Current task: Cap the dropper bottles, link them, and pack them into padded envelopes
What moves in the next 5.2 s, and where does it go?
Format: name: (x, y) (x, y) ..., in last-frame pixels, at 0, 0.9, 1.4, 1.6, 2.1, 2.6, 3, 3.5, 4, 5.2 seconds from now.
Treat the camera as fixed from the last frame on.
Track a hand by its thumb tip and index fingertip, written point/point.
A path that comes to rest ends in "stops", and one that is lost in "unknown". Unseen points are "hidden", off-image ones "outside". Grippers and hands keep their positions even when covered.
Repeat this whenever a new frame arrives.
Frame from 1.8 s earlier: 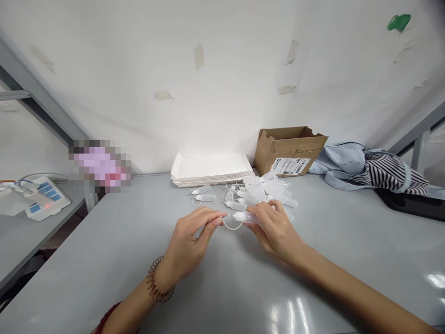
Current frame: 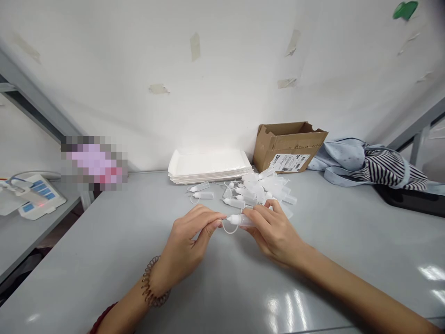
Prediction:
translucent dropper bottle with tethered cap: (240, 220) (238, 226) (236, 227) (234, 220) (203, 199) stops
translucent dropper bottle with tethered cap: (235, 203) (235, 203) (235, 203) (235, 203) (235, 203) (232, 209) (233, 215) (231, 224) (230, 221) (227, 223)
left hand: (219, 221)/(232, 219) (219, 228)/(230, 233) (221, 227)/(231, 231) (217, 221)/(225, 224) (188, 204)/(191, 209) (196, 205)/(200, 200) (202, 206)/(205, 201) (209, 203)/(215, 200) (209, 208)/(214, 206) (212, 211)/(217, 212)
right hand: (248, 221)/(243, 219) (247, 223)/(241, 224) (242, 227)/(236, 226) (248, 217)/(236, 211) (234, 228)/(231, 215) (235, 223)/(236, 219) (247, 219)/(233, 223) (242, 224)/(245, 228) (243, 219)/(245, 223) (244, 220)/(246, 226)

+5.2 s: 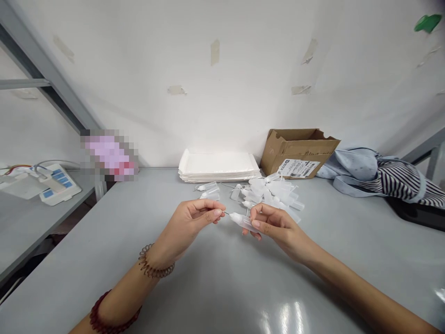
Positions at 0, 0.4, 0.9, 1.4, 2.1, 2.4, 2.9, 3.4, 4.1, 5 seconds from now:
translucent dropper bottle with tethered cap: (242, 221) (241, 220) (240, 220) (240, 223) (241, 229) (242, 232) (241, 229) (243, 226) (243, 232) (214, 208)
left hand: (223, 209)/(226, 211) (224, 210)/(226, 214) (224, 211)/(228, 214) (227, 212)/(228, 216) (230, 219)/(233, 224) (231, 222)/(236, 227) (234, 219)/(236, 227) (232, 220)/(230, 234) (235, 226)/(235, 246) (202, 206)/(193, 221)
right hand: (253, 221)/(255, 227) (251, 220)/(254, 227) (249, 221)/(252, 229) (248, 222)/(251, 230) (248, 226)/(251, 237) (247, 231)/(248, 240) (247, 233)/(245, 242) (255, 235)/(242, 240) (250, 237)/(241, 236) (259, 215)/(247, 213)

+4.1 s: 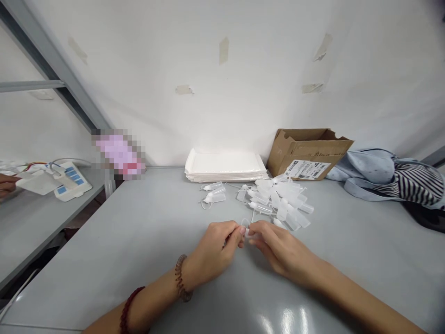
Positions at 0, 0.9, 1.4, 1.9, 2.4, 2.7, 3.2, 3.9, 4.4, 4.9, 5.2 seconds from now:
translucent dropper bottle with tethered cap: (250, 234) (220, 208) (218, 206) (216, 207) (212, 209) stops
translucent dropper bottle with tethered cap: hidden (259, 211) (257, 215) (251, 232) (252, 231) (253, 230) (253, 231) (254, 231) (254, 230) (254, 237) (253, 239)
left hand: (242, 227)/(242, 248) (208, 206)/(199, 221) (204, 201)/(201, 218) (229, 205)/(234, 220) (230, 206)/(232, 214) (238, 218)/(241, 221) (239, 219)/(242, 221) (238, 220)/(241, 223) (240, 225)/(241, 225) (244, 232)/(248, 236) (247, 236)/(251, 242)
right hand: (257, 240)/(248, 238) (265, 217)/(254, 215) (261, 217)/(253, 212) (255, 238)/(247, 227) (257, 236)/(247, 230) (257, 235)/(249, 229) (258, 236)/(248, 230) (259, 236)/(249, 232) (262, 236)/(251, 228) (263, 241)/(245, 233) (262, 244)/(242, 238)

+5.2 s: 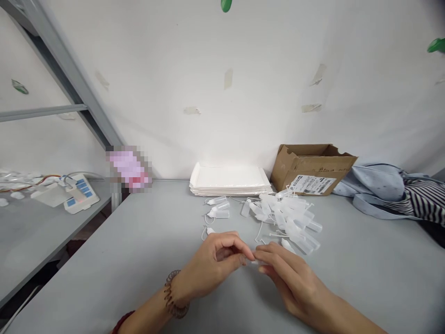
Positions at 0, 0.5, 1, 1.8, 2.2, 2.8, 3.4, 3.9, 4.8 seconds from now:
translucent dropper bottle with tethered cap: (259, 261) (258, 251) (257, 258) (230, 268) (229, 239) stops
translucent dropper bottle with tethered cap: (289, 248) (289, 248) (289, 248) hidden hidden (291, 257) (272, 252) (264, 257) (263, 258)
left hand: (252, 258)/(257, 265) (245, 249)/(243, 253) (246, 253)/(243, 265) (219, 255)/(208, 264) (219, 234)/(209, 245) (217, 221)/(209, 237) (248, 248)/(245, 260) (247, 264)/(242, 278) (241, 257)/(244, 274)
right hand: (268, 268)/(248, 260) (262, 261)/(254, 251) (266, 264)/(250, 255) (269, 231)/(260, 224) (271, 229)/(261, 224) (286, 253)/(293, 254) (269, 257)/(263, 246) (272, 262)/(262, 265) (286, 269)/(259, 261)

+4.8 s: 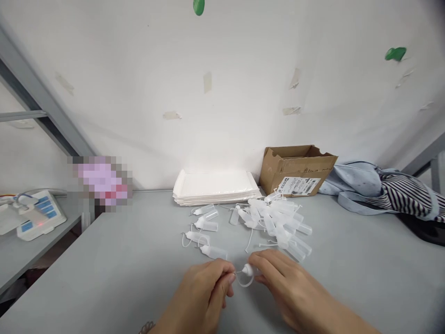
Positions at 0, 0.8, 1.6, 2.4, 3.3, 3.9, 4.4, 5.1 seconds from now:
translucent dropper bottle with tethered cap: (253, 272) (252, 276) (250, 275) (249, 273) (209, 226) stops
translucent dropper bottle with tethered cap: hidden hidden hidden hidden hidden (250, 220) (253, 219) (253, 236)
left hand: (229, 274)/(233, 295) (231, 277)/(232, 303) (230, 275)/(235, 295) (233, 270)/(234, 291) (199, 226)/(196, 238) (205, 231)/(203, 234) (208, 234)/(208, 240) (234, 263)/(234, 273)
right hand: (278, 281)/(249, 276) (268, 276)/(250, 278) (264, 275)/(244, 272) (263, 274)/(242, 268) (271, 238)/(262, 237) (261, 228)/(247, 221) (265, 229)/(250, 226) (272, 248)/(258, 245)

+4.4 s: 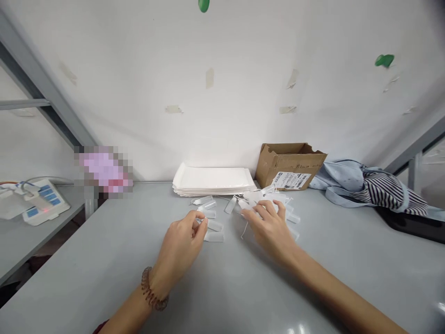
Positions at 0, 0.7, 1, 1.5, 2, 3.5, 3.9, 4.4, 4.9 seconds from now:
translucent dropper bottle with tethered cap: (248, 209) (247, 221) (247, 221) (247, 230) (247, 231) (243, 240) (243, 238) (214, 212) (205, 215)
left hand: (207, 220)/(206, 226) (229, 243)/(229, 251) (234, 250)/(235, 257) (225, 233)/(228, 239) (225, 235)/(230, 242) (221, 243)/(232, 247) (225, 244)/(234, 248) (202, 215)/(203, 225) (193, 208)/(191, 204)
right hand: (258, 217)/(244, 215) (262, 229)/(251, 227) (264, 229)/(253, 227) (262, 228)/(252, 231) (262, 229)/(252, 233) (253, 236)/(241, 239) (254, 237)/(240, 237) (255, 224)/(248, 212) (233, 208)/(228, 214)

